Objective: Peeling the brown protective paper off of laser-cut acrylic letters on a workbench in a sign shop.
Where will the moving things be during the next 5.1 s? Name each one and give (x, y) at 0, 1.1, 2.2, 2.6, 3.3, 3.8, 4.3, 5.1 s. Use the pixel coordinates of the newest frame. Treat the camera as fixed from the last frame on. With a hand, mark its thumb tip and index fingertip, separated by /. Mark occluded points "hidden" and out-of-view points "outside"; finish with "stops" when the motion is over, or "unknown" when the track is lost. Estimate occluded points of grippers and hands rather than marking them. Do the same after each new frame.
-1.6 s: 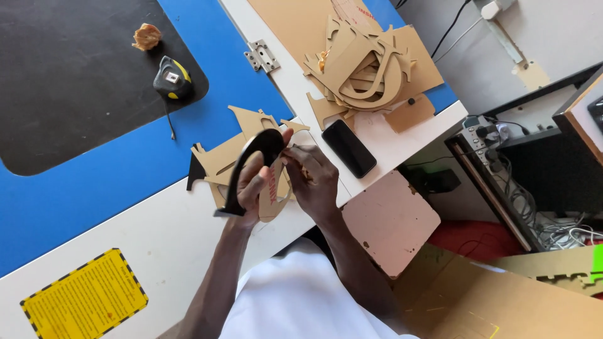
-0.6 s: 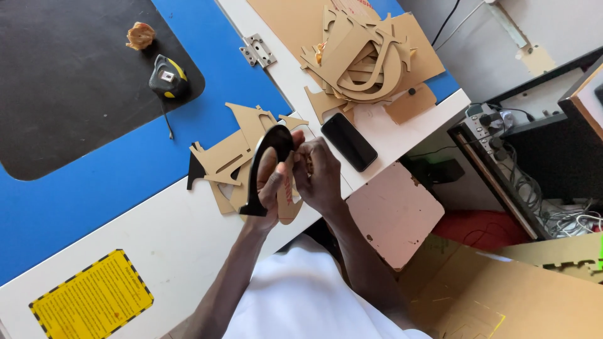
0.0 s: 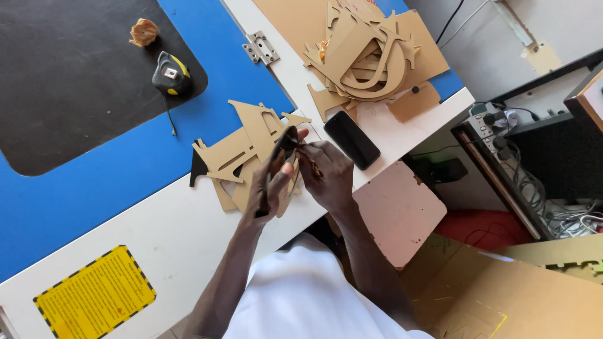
black acrylic letter S: (285, 160) (273, 154) (246, 159) (241, 153) (299, 138) (292, 137) (298, 139) (273, 136)
wad of peeled brown paper: (316, 170) (303, 171) (316, 185) (267, 202) (293, 186) (315, 176) (306, 178) (359, 161)
left hand: (294, 166)/(298, 129) (256, 139)/(276, 116) (236, 122)/(263, 110) (235, 116)/(264, 112) (273, 141)/(290, 145) (259, 139)/(272, 164) (274, 135)/(274, 168) (234, 133)/(243, 154)
right hand: (299, 153)/(297, 149) (286, 164)/(288, 165) (321, 167)/(319, 164) (267, 209)/(257, 198) (276, 184)/(278, 184) (311, 164)/(313, 162) (294, 174)/(297, 172) (356, 146)/(359, 145)

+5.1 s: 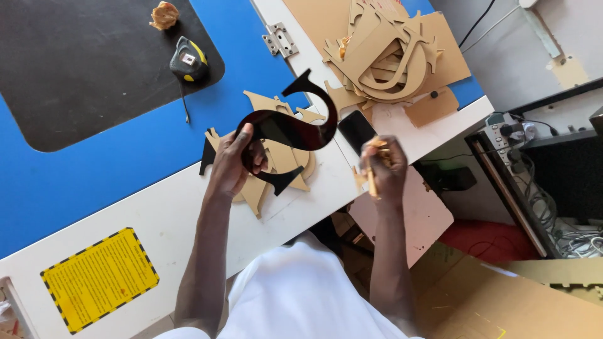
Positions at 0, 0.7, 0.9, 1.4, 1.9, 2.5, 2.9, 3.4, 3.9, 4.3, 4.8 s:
black acrylic letter S: (287, 130) (277, 141) stops
acrylic letter I: (368, 45) (368, 45) (368, 45) (372, 41) (360, 92) (345, 132) (354, 139) (325, 132) (295, 121) (310, 144) (298, 140)
wad of peeled brown paper: (373, 162) (303, 158) (319, 164) (349, 176) (409, 129) (404, 145) (398, 148) (371, 153) (342, 150) (339, 145) (327, 161)
left hand: (249, 124)/(256, 146) (291, 139)/(283, 115) (316, 143)/(315, 123) (342, 83)/(356, 64) (341, 77)/(354, 73) (350, 154)/(349, 133) (355, 152)/(343, 158) (328, 142)/(326, 142) (298, 133)/(299, 124) (299, 151)/(313, 131) (285, 128)/(306, 121)
right hand: (371, 147)/(374, 146) (298, 180)/(297, 141) (308, 151)/(307, 147) (361, 140)/(354, 160) (392, 114)/(401, 98) (391, 119)/(390, 118) (396, 126)/(394, 126) (358, 137)/(358, 136) (317, 135)/(321, 135) (317, 131)/(333, 115) (305, 146)/(300, 146)

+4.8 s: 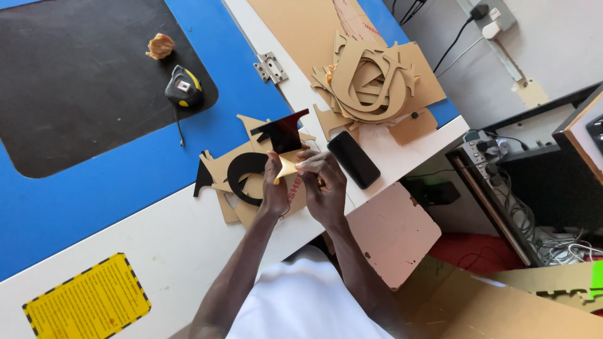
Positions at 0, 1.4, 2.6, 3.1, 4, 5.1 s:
acrylic letter I: (290, 160) (211, 146) (232, 138) (246, 138) (230, 138) (266, 150)
wad of peeled brown paper: (319, 179) (380, 173) (276, 210) (280, 208) (305, 199) (296, 196)
left hand: (278, 149)/(297, 142) (176, 139)/(213, 128) (208, 147)/(237, 121) (224, 134)/(250, 120) (202, 133)/(237, 119) (246, 158)/(281, 144)
right hand: (298, 166)/(293, 166) (389, 156)/(402, 152) (264, 208)/(267, 203) (276, 196)/(272, 194) (299, 195)/(297, 187) (288, 186)/(279, 185)

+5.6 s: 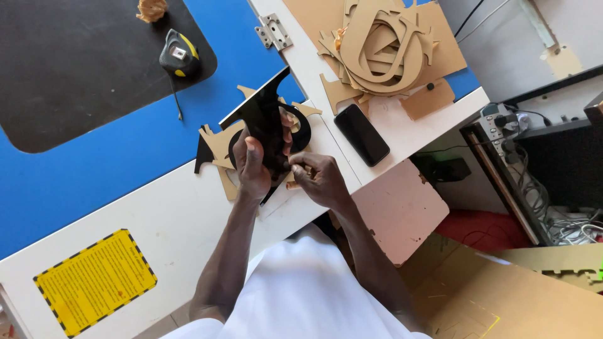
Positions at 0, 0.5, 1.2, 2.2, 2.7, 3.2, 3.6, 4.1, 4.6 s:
acrylic letter I: (267, 129) (265, 129) (264, 134) (254, 136) (239, 134) (235, 133) (236, 138) (231, 123) (237, 127)
wad of peeled brown paper: (301, 177) (301, 176) (313, 168) (302, 168) (306, 167) (307, 171) (307, 172) (307, 163) (303, 165)
left hand: (248, 139)/(284, 124) (250, 138)/(284, 125) (248, 151)/(284, 123) (234, 150)/(266, 118) (213, 147)/(230, 111) (206, 139)/(228, 110) (207, 142)/(221, 116) (202, 123)/(230, 101) (213, 132)/(239, 110)
right hand: (294, 167)/(286, 166) (296, 166)/(285, 166) (295, 160)/(295, 154) (291, 161)/(291, 161) (297, 162)/(298, 161) (305, 161)/(306, 159) (302, 166)/(301, 167) (304, 156)/(300, 154) (303, 155)/(299, 156)

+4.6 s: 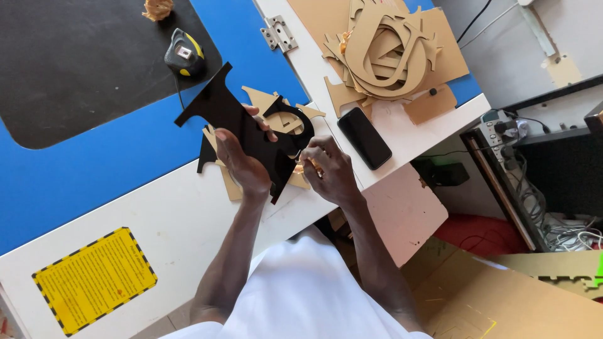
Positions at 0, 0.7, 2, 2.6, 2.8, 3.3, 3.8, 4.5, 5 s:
acrylic letter I: (243, 130) (257, 132) (238, 130) (244, 131) (234, 128) (218, 140) (232, 137) (269, 140) (269, 140)
wad of peeled brown paper: (307, 168) (318, 172) (299, 177) (296, 178) (299, 178) (281, 177) (292, 164) (325, 154) (311, 160)
left hand: (219, 135)/(245, 113) (222, 127)/(258, 111) (212, 126)/(238, 109) (219, 121)/(245, 105) (199, 118)/(241, 105) (184, 132)/(214, 118) (202, 121)/(228, 115) (325, 174)/(321, 145) (318, 153)/(318, 141)
right hand: (307, 158)/(303, 159) (315, 173)/(313, 171) (295, 168)/(292, 168) (298, 170)/(294, 172) (300, 172)/(298, 174) (278, 169)/(281, 172) (293, 157)/(293, 159) (341, 139)/(339, 140) (322, 161)/(319, 147)

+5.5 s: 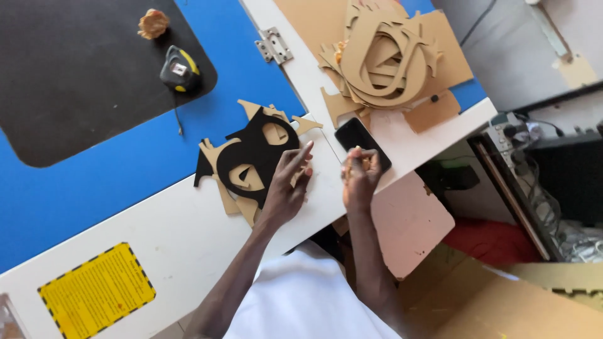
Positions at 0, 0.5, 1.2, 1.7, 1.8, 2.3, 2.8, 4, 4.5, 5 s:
paper-covered acrylic letter U: (374, 56) (374, 56) (374, 56) (375, 63) (382, 65) (408, 103) (275, 164) (302, 207) (302, 205) (299, 198)
wad of peeled brown paper: (358, 165) (332, 164) outside outside outside outside outside hidden hidden hidden
small strip of brown paper: hidden hidden hidden hidden hidden hidden hidden (298, 168) (303, 190) (294, 202)
left hand: (308, 173)/(311, 142) (288, 159)/(291, 146) (300, 161)/(303, 152) (333, 164)/(335, 156) (335, 165)/(338, 157) (354, 170)/(364, 157) (272, 133)/(282, 96) (303, 162)/(321, 150) (274, 148)/(291, 144) (263, 143)/(280, 137)
right hand: (355, 147)/(358, 156) (333, 142)/(334, 147) (325, 105)/(326, 102) (352, 109)/(361, 94) (362, 104)/(368, 94) (420, 158)/(417, 154) (317, 197)/(311, 191) (307, 165)/(302, 164) (310, 184)/(305, 188) (281, 216)/(285, 179)

